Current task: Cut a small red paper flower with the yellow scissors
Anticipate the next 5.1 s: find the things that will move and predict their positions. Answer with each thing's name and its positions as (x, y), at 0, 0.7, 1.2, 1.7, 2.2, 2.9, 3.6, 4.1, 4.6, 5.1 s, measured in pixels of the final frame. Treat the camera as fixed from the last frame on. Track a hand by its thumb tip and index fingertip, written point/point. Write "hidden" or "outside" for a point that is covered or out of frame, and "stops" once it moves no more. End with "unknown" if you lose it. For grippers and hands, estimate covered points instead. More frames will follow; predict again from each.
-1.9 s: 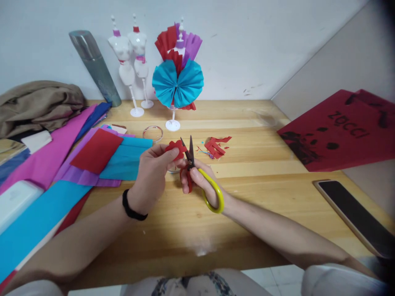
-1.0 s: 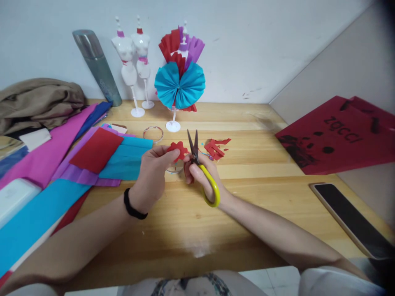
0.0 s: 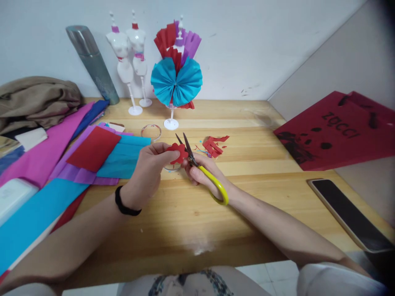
yellow-handled scissors: (194, 163) (193, 162) (192, 162) (192, 162) (193, 162) (192, 162) (204, 154) (206, 152) (208, 147) (206, 149)
small red paper flower: (178, 154) (178, 155) (178, 154) (178, 154) (177, 153) (173, 150) (173, 148) (182, 160) (184, 156) (184, 161)
left hand: (184, 153)/(179, 154) (184, 154)/(179, 154) (184, 154)/(179, 154) (184, 153)/(178, 155) (184, 153)/(177, 154) (182, 150)/(176, 149) (180, 149)/(175, 149) (187, 161)/(184, 162) (193, 161)/(189, 160) (191, 163)/(187, 165)
right hand: (188, 169)/(185, 170) (185, 171)/(185, 171) (185, 169)/(187, 173) (182, 169)/(190, 173) (182, 170)/(192, 174) (180, 171)/(191, 176) (190, 157)/(192, 161) (181, 163)/(192, 148) (184, 156)/(193, 146) (183, 159)/(192, 147)

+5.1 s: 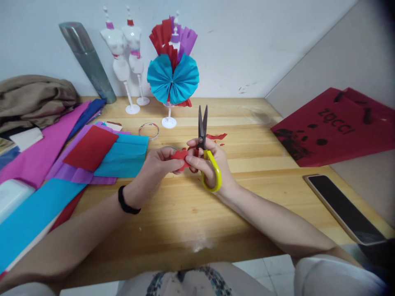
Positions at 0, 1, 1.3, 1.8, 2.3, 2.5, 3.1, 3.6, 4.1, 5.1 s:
yellow-handled scissors: (203, 146) (192, 164) (192, 164) (191, 164) (191, 164) (191, 164) (191, 164) (191, 164) (203, 152) (205, 147)
small red paper flower: (181, 159) (170, 151) (169, 151) (169, 151) (169, 151) (169, 151) (169, 152) (169, 152) (171, 153) (178, 162)
left hand: (188, 161)/(184, 163) (176, 154)/(171, 154) (174, 154)/(172, 154) (174, 154)/(172, 154) (174, 155)/(174, 154) (174, 155)/(172, 154) (174, 154)/(172, 154) (174, 154)/(171, 155) (176, 154)/(173, 153) (182, 165)/(180, 166)
right hand: (180, 157)/(189, 145) (186, 173)/(183, 173) (181, 174)/(185, 174) (181, 174)/(182, 172) (180, 174)/(183, 174) (179, 174)/(184, 175) (180, 174)/(186, 177) (179, 175)/(185, 176) (183, 162)/(187, 155) (185, 154)/(189, 145)

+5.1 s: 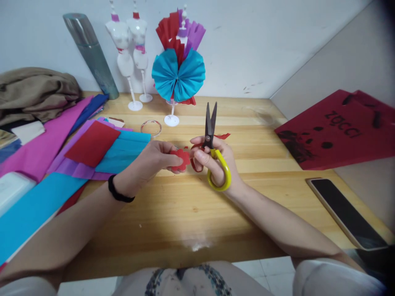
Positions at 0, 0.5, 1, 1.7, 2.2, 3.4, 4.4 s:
yellow-handled scissors: (209, 145) (203, 150) (213, 141) (209, 143) (215, 139) (211, 140) (210, 141)
small red paper flower: (181, 160) (179, 164) (185, 155) (188, 155) (182, 156) (179, 150) (185, 155)
left hand: (185, 163)/(183, 164) (188, 167)/(183, 168) (193, 161)/(189, 161) (192, 158)/(184, 160) (189, 154)/(180, 155) (186, 153)/(180, 156) (193, 153)/(187, 158)
right hand: (189, 151)/(192, 143) (181, 162)/(187, 146) (190, 153)/(196, 139) (186, 154)/(190, 142) (196, 143)/(196, 138) (190, 149)/(194, 139) (187, 152)/(193, 141)

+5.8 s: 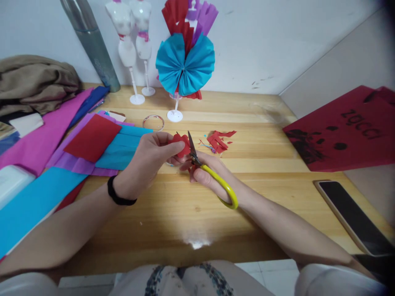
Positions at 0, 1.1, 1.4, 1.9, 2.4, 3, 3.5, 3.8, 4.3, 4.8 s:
small red paper flower: (181, 146) (181, 146) (181, 146) (181, 145) (183, 146) (184, 146) (188, 149) (187, 150) (190, 151) (191, 151)
left hand: (190, 144)/(185, 154) (189, 144)/(185, 154) (190, 144)/(185, 154) (192, 143)/(185, 152) (192, 144)/(186, 151) (193, 147)/(186, 152) (195, 153)/(187, 159) (196, 146)/(188, 157) (196, 152)/(190, 159) (198, 154)/(192, 162)
right hand: (187, 171)/(175, 162) (186, 171)/(175, 163) (188, 171)/(176, 163) (188, 169)/(177, 164) (191, 166)/(185, 170) (195, 166)/(186, 171) (197, 166)/(183, 171) (197, 165)/(182, 170) (195, 165)/(184, 172) (195, 165)/(184, 172)

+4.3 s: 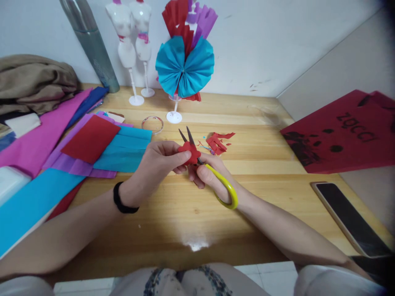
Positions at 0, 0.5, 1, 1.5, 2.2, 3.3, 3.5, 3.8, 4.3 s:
yellow-handled scissors: (198, 161) (198, 161) (198, 160) (198, 161) (197, 161) (212, 149) (216, 147) stops
left hand: (196, 154)/(190, 161) (198, 156)/(191, 164) (198, 156)/(191, 163) (195, 157)/(188, 162) (191, 157)/(184, 161) (193, 153)/(184, 157) (195, 159)/(186, 163) stops
right hand: (195, 168)/(184, 174) (195, 168)/(184, 174) (196, 167)/(185, 174) (196, 167)/(184, 175) (198, 167)/(182, 175) (196, 158)/(195, 154) (193, 159)/(197, 144) stops

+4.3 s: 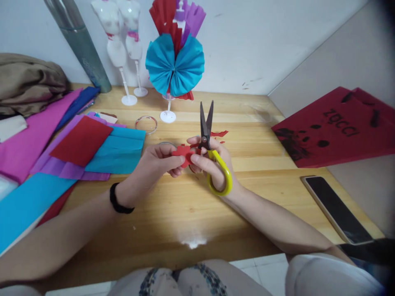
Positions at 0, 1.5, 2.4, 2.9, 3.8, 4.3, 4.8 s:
yellow-handled scissors: (206, 145) (212, 138) (211, 140) (209, 142) (212, 141) (206, 144) (207, 138)
left hand: (189, 160)/(182, 165) (186, 167)/(184, 161) (189, 158)/(180, 161) (176, 151)/(179, 155) (178, 140)/(180, 152) (192, 160)/(186, 163) (187, 160)/(182, 162)
right hand: (184, 155)/(189, 142) (193, 145)/(198, 135) (196, 148)/(195, 137) (197, 145)/(192, 141) (191, 151)/(197, 139) (185, 154)/(191, 142) (195, 141)/(192, 137)

